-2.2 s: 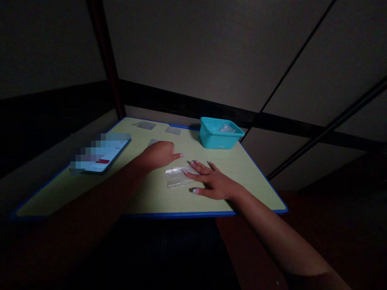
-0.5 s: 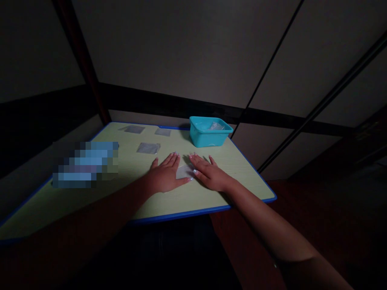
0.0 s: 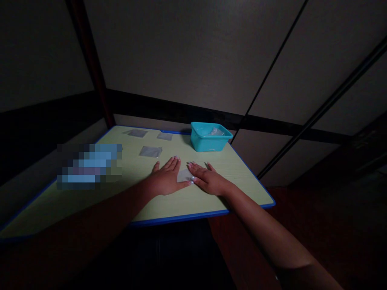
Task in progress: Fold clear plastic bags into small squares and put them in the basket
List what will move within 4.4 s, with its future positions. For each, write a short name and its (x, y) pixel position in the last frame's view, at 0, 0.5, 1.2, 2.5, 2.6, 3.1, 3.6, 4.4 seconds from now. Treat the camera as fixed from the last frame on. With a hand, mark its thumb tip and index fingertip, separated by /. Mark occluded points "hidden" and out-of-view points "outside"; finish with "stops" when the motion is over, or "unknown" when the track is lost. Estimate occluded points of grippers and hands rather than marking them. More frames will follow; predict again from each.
clear plastic bag: (184, 176) (181, 179) (182, 176) (178, 171) (178, 171) (177, 171) (184, 172) (185, 171)
left hand: (191, 181)/(181, 160) (182, 168)/(175, 153) (184, 188)/(183, 159) (173, 160)/(169, 163) (172, 159)/(169, 163) (170, 157)/(169, 163) (182, 169)/(187, 158) (183, 177)/(184, 162)
right hand: (193, 180)/(186, 166) (196, 174)/(188, 161) (197, 176)/(186, 164) (192, 188)/(181, 180) (192, 188)/(181, 180) (192, 187)/(180, 175) (194, 177)/(186, 161) (195, 187)/(187, 178)

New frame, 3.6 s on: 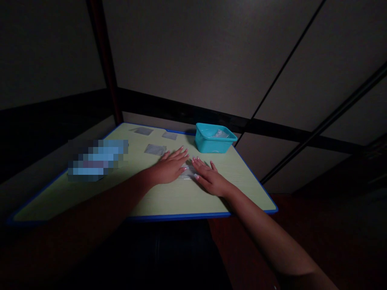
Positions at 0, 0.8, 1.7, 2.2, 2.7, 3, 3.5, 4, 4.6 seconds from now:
left hand: (185, 168)/(190, 159) (185, 176)/(187, 163) (188, 174)/(186, 178) (186, 171)/(187, 171) (172, 166)/(184, 173) stops
right hand: (196, 178)/(190, 161) (197, 187)/(189, 178) (212, 150)/(208, 151) (211, 149)/(207, 153) (210, 149)/(206, 153) (210, 149)/(206, 153) (210, 149)/(204, 153) (208, 149)/(203, 152) (202, 154)/(200, 155)

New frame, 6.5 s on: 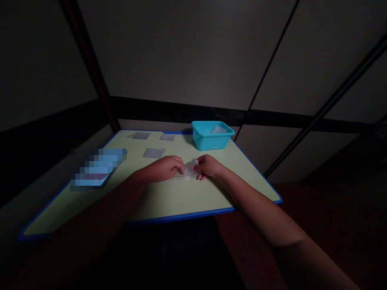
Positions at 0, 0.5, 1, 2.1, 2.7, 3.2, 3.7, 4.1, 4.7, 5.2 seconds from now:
clear plastic bag: (188, 170) (188, 170) (191, 169) (197, 171) (197, 168) (197, 168) (197, 168) (196, 172) (194, 172) (192, 173)
left hand: (176, 170)/(183, 176) (176, 171)/(186, 177) (180, 171)/(191, 171) (192, 178)/(195, 179) (194, 180)/(199, 178) (194, 180)/(199, 178) (194, 182)/(200, 179) (193, 181)/(200, 179) (189, 180)/(200, 177) (182, 169)/(188, 174)
right hand: (192, 169)/(193, 170) (193, 162)/(195, 167) (197, 158)/(200, 161) (199, 156)/(201, 159) (196, 156)/(200, 159) (194, 155)/(198, 158) (190, 154)/(196, 159) (197, 150)/(193, 163) (195, 180)/(189, 160) (197, 175)/(190, 162)

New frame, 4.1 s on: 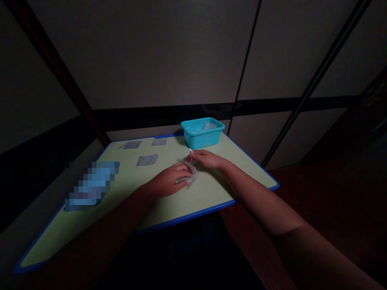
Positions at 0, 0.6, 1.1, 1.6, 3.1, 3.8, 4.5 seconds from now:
clear plastic bag: (191, 172) (190, 173) (188, 174) (187, 176) (184, 178) (180, 181) hidden
left hand: (189, 182)/(196, 179) (186, 182)/(196, 177) (177, 172)/(184, 175) (179, 163)/(178, 164) (184, 169)/(175, 169) (171, 152)/(172, 159) (173, 155)/(174, 160)
right hand: (189, 150)/(187, 163) (192, 181)/(184, 162) (193, 175)/(185, 164) (192, 181)/(182, 164) (187, 173)/(177, 163) (174, 189)/(166, 173) (175, 192)/(166, 180)

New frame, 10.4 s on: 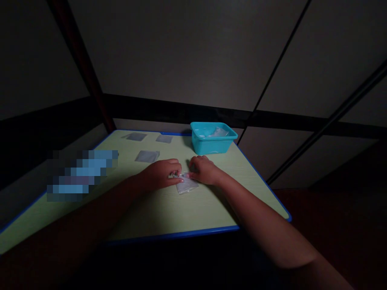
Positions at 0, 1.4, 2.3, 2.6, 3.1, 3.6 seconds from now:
clear plastic bag: (186, 184) (183, 179) (183, 168) (182, 171) (184, 165) (183, 158)
left hand: (181, 179)/(178, 176) (182, 171)/(178, 171) (181, 168)/(176, 174) (181, 170)/(177, 176) (182, 164)/(180, 170) (183, 158)/(183, 163)
right hand: (188, 176)/(191, 168) (186, 169)/(187, 169) (186, 163)/(188, 162) (184, 166)/(186, 166) (184, 162)/(187, 162) (183, 158)/(182, 159)

